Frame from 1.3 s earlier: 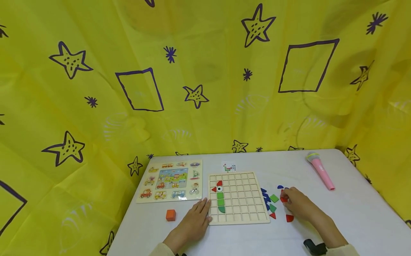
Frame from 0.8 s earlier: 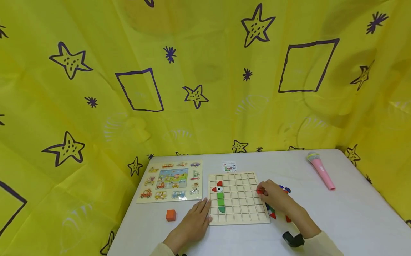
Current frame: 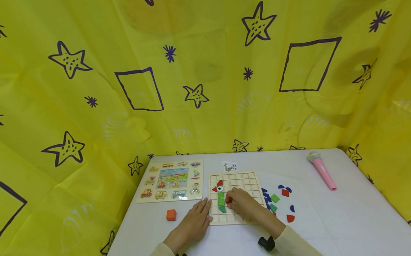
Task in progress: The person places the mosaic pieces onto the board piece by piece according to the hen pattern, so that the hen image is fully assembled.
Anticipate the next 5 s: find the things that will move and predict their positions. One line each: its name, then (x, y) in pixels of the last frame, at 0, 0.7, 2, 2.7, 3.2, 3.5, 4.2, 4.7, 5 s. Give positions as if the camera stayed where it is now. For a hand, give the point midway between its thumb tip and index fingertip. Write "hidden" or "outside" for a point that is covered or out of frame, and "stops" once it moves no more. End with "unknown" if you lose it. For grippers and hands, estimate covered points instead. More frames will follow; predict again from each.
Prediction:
red square mosaic piece: (285, 193) (285, 193) (284, 192) (286, 195) (270, 188) (246, 193) (235, 201) stops
right hand: (230, 205) (231, 203) (281, 194) (288, 197) (271, 190) (248, 195) (237, 204) (243, 204) (265, 206)

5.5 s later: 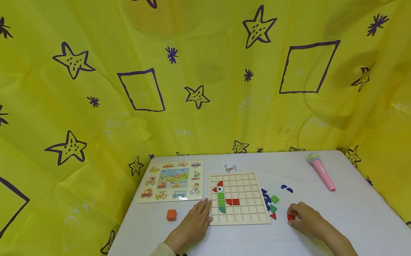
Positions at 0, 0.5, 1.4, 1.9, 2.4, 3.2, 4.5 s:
red quarter-circle mosaic piece: (291, 218) (291, 216) (271, 196) (249, 199) (243, 200) stops
right hand: (291, 220) (291, 219) (272, 200) (250, 202) (244, 205) (246, 205) (249, 203)

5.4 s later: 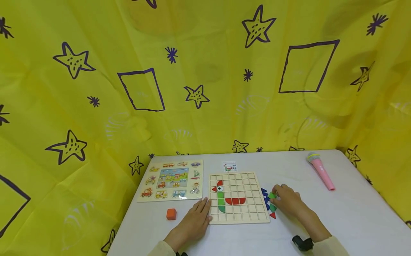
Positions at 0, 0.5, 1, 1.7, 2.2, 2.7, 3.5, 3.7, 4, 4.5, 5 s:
green square mosaic piece: (272, 196) (275, 193) (272, 195) (244, 199) (230, 208) stops
right hand: (275, 198) (278, 195) (276, 196) (246, 200) (232, 212) (231, 213) (264, 204) (276, 204) (276, 208) (276, 204) (277, 205)

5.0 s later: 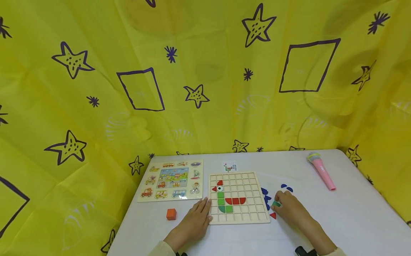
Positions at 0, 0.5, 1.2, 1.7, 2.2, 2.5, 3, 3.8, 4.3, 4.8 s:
green quarter-circle mosaic piece: (277, 204) (278, 204) (244, 206) (237, 208) stops
right hand: (277, 205) (277, 205) (245, 209) (239, 212) (239, 212) (252, 210) (277, 214) (275, 213) (278, 210) (277, 209)

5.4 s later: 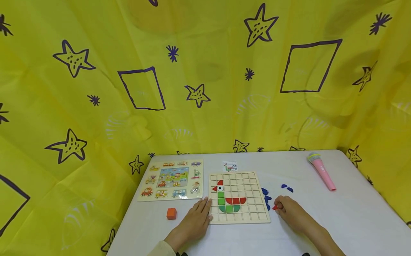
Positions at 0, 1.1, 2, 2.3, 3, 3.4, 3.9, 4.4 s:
red triangle mosaic piece: (275, 208) (246, 207) (230, 217) stops
right hand: (279, 209) (250, 209) (231, 219) (231, 220) (233, 217) (242, 205) (290, 189) (292, 192)

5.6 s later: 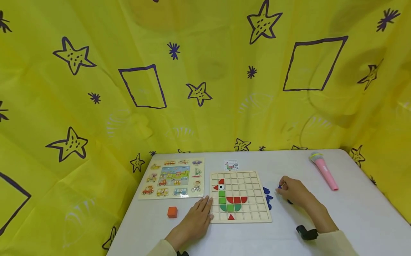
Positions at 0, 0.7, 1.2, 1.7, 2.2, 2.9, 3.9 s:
blue semicircle mosaic piece: (280, 187) (247, 186) (243, 190) (242, 190) stops
right hand: (282, 190) (247, 190) (245, 194) stops

